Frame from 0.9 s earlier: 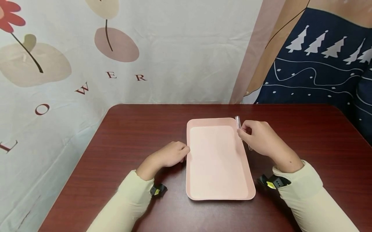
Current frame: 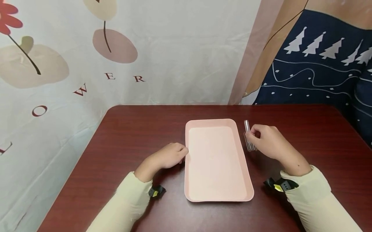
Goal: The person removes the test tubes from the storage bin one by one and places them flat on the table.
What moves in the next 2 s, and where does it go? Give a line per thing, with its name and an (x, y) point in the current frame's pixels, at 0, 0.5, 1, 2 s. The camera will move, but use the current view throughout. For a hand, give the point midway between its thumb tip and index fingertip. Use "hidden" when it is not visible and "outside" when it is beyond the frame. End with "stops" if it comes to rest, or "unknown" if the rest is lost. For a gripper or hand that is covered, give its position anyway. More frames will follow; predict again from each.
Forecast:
clear glass test tube: (248, 130) (260, 129) (266, 132) (267, 138)
right hand: (245, 137) (256, 135) (263, 138) (264, 142)

